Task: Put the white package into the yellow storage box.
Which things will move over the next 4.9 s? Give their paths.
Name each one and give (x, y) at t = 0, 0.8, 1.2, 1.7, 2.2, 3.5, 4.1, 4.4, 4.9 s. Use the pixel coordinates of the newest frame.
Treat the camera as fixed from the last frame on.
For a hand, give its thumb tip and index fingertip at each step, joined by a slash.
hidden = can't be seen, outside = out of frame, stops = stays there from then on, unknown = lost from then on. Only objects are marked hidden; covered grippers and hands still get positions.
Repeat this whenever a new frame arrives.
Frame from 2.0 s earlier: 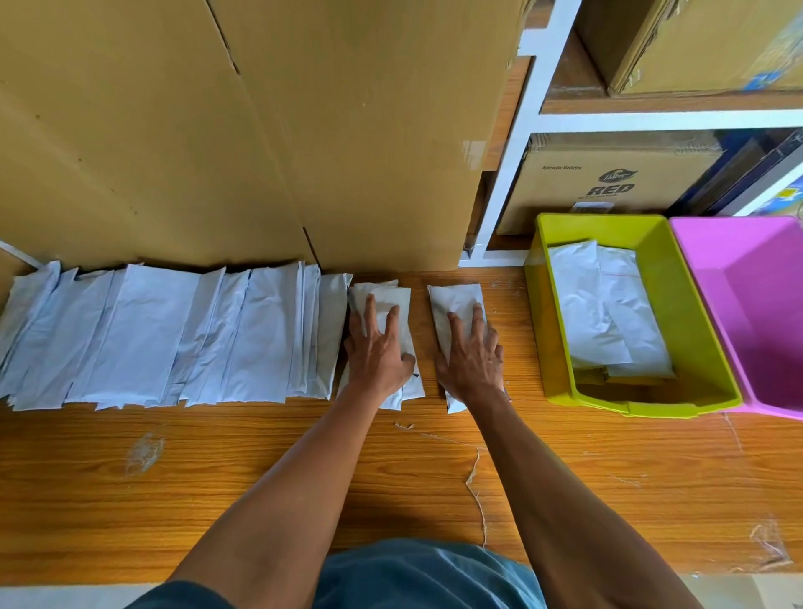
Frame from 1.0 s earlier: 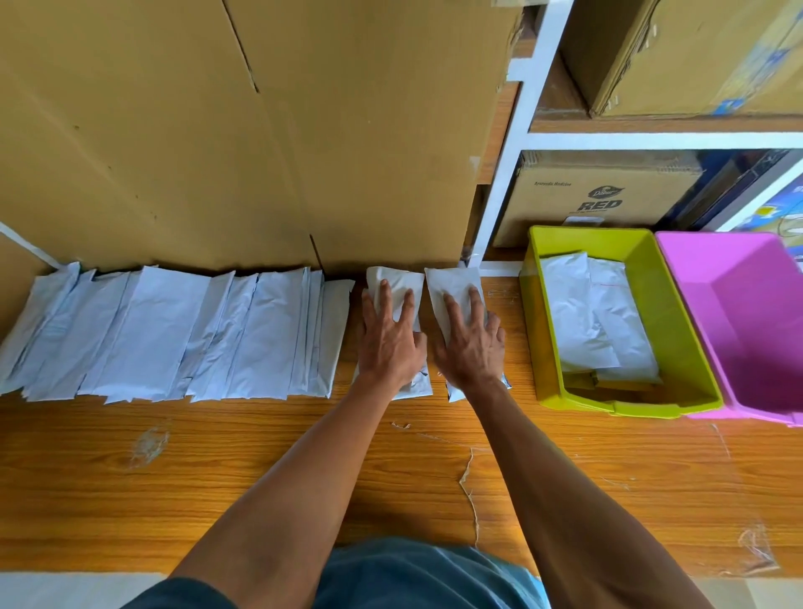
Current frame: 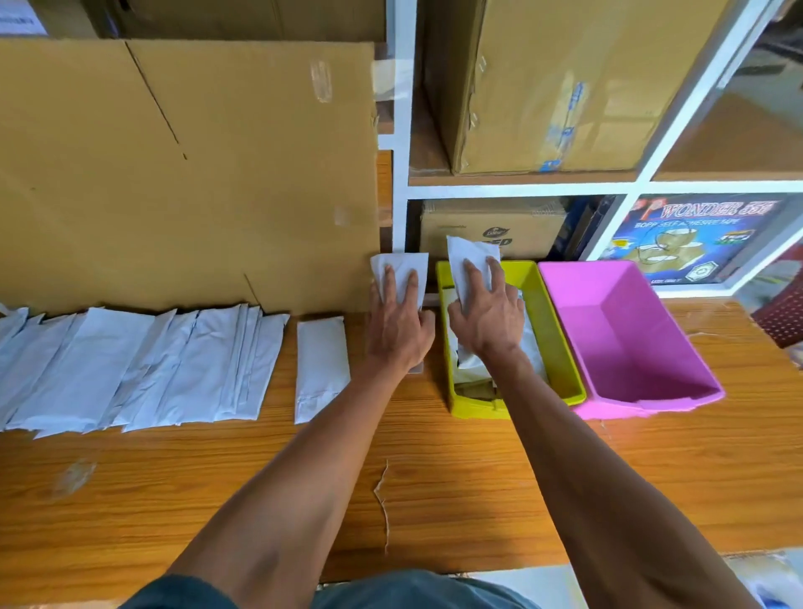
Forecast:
white package: (399, 313) (475, 322) (472, 329) stops
white package: (479, 299) (525, 320) (518, 329) stops
left hand: (428, 308)/(410, 272) (499, 308)/(481, 276) (493, 312)/(479, 287) (493, 318)/(480, 289) (492, 321)/(478, 288) (399, 330)/(398, 296) (258, 362)/(257, 334) (232, 362)/(222, 335) (252, 347)/(237, 324)
right hand: (453, 304)/(471, 266) (498, 329)/(515, 283) (495, 350)/(511, 293) (511, 327)/(511, 290) (503, 321)/(505, 287) (417, 316)/(419, 296) (292, 351)/(302, 330) (284, 357)/(300, 336) (288, 371)/(311, 333)

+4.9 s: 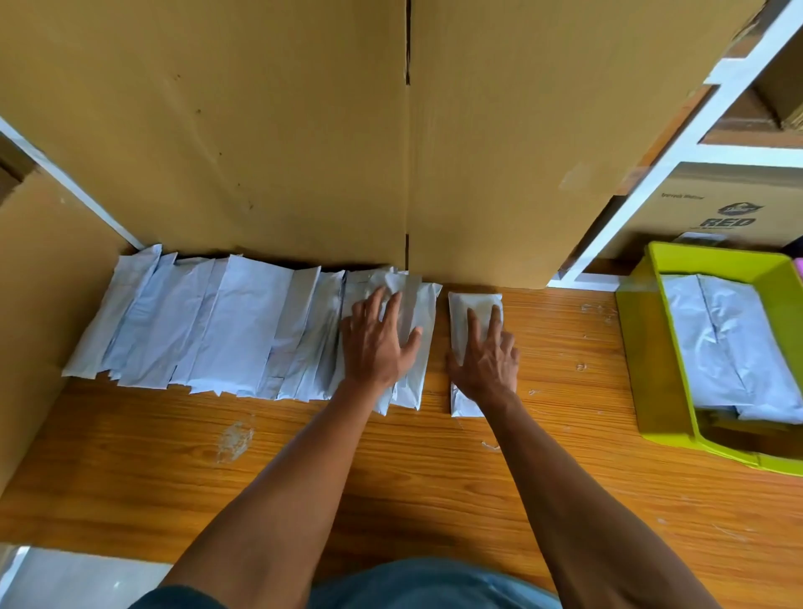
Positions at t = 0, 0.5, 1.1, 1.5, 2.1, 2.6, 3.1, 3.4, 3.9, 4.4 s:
white package: (390, 340) (395, 343) (435, 341) (523, 339) (699, 341) (719, 334) (709, 336) (704, 336) (697, 337) (685, 338)
white package: (477, 353) (481, 355) (500, 352) (604, 340) (794, 350) (799, 349) (778, 342) (781, 343) (769, 344) (759, 346)
left hand: (418, 329)/(395, 296) (419, 343)/(403, 294) (458, 336)/(451, 287) (553, 330)/(543, 283) (733, 333)/(712, 281) (749, 316)/(723, 274) (739, 319)/(721, 279) (741, 322)/(708, 287) (726, 327)/(707, 289) (711, 331)/(698, 295)
right hand: (446, 355)/(473, 313) (449, 357)/(464, 315) (468, 342)/(485, 305) (570, 335)/(590, 289) (752, 339)/(777, 292) (749, 330)/(780, 287) (740, 332)/(758, 285) (751, 320)/(756, 282) (726, 332)/(756, 290) (711, 335)/(741, 295)

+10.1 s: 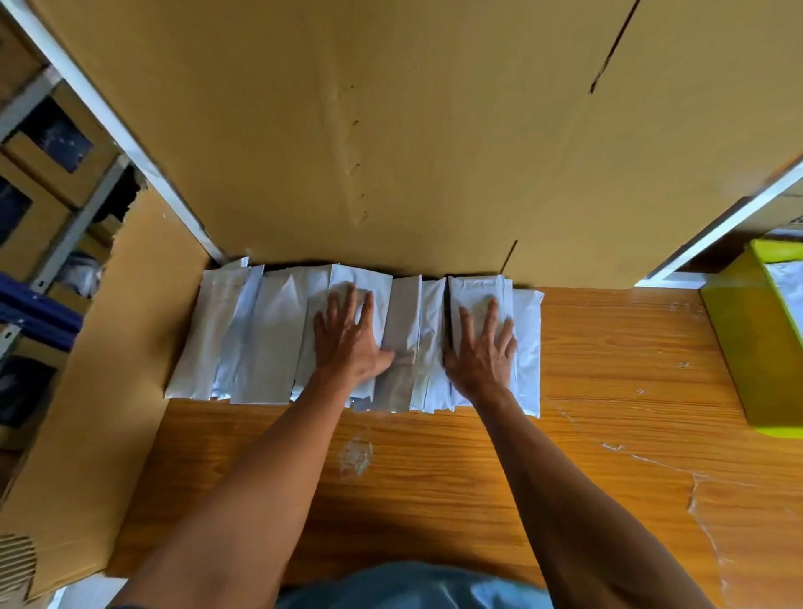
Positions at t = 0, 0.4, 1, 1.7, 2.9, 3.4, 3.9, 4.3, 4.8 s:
wide white package: (348, 329) (355, 327) (398, 331) (527, 379) outside outside outside outside outside
white package: (477, 339) (478, 338) (503, 348) (648, 406) outside outside outside outside outside
left hand: (395, 352)/(368, 290) (387, 338)/(371, 281) (432, 337)/(413, 279) (564, 394)/(552, 326) outside outside outside outside outside
right hand: (448, 350)/(464, 316) (453, 343)/(474, 315) (477, 350)/(499, 313) (602, 398)/(621, 353) outside outside outside outside outside

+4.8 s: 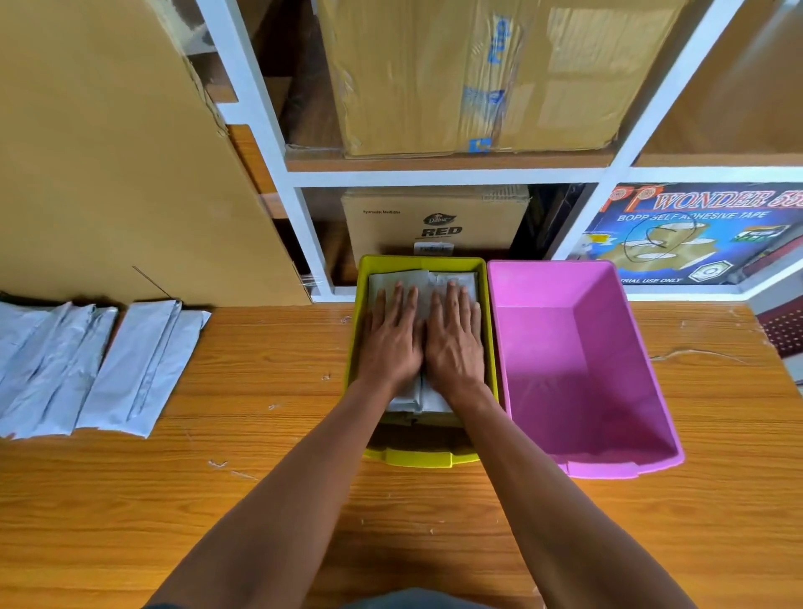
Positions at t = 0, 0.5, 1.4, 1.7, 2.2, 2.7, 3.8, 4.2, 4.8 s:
white package: (0, 377) (0, 377) (0, 377) (0, 377) (0, 377) (0, 377) (0, 377) (21, 372) (28, 375)
white package: (128, 364) (128, 364) (128, 364) (128, 364) (128, 364) (128, 364) (128, 364) (145, 364) (157, 373)
left hand: (421, 322)/(408, 285) (417, 322)/(415, 291) (422, 319)/(410, 287) (402, 329)/(395, 305) (243, 407)/(231, 381) (22, 506)/(9, 480) (14, 375)/(3, 350) (38, 363)/(48, 347) (52, 355)/(74, 333)
right hand: (436, 325)/(447, 287) (429, 323)/(439, 290) (434, 323)/(439, 296) (418, 320)/(425, 301) (286, 381)/(285, 362) (80, 474)/(82, 451) (73, 370)/(90, 342) (100, 376)/(125, 349) (119, 375)/(148, 351)

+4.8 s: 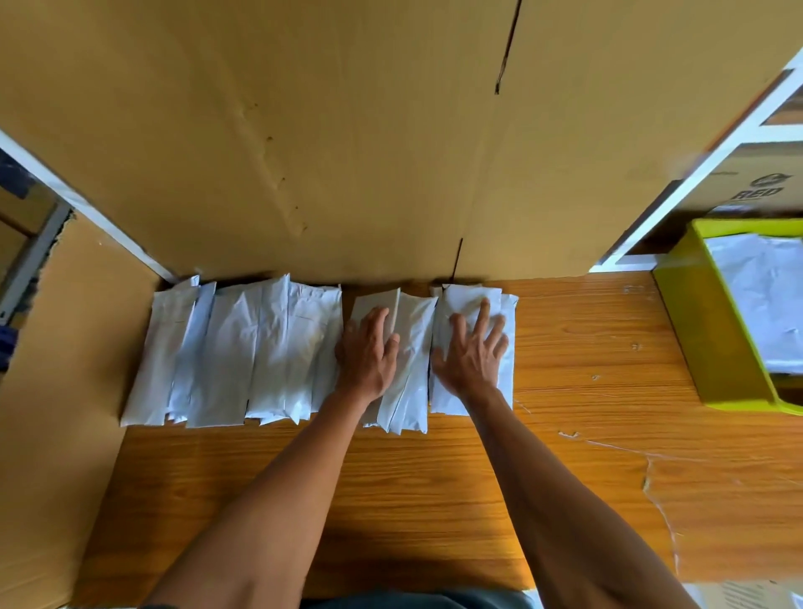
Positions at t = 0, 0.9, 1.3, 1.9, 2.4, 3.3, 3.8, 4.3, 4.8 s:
white package: (369, 354) (406, 355) (410, 353) (412, 356) (480, 402) outside outside (788, 309) (763, 302)
white package: (464, 349) (482, 358) (482, 360) (497, 367) (574, 421) outside outside outside outside
left hand: (395, 333)/(384, 311) (437, 340)/(428, 297) (438, 337)/(433, 295) (443, 341)/(444, 294) (519, 390)/(527, 340) outside outside outside outside/(800, 230)
right hand: (435, 352)/(456, 327) (445, 348)/(471, 313) (452, 342)/(464, 303) (471, 353)/(474, 307) (545, 395)/(562, 343) outside outside outside (776, 307)/outside

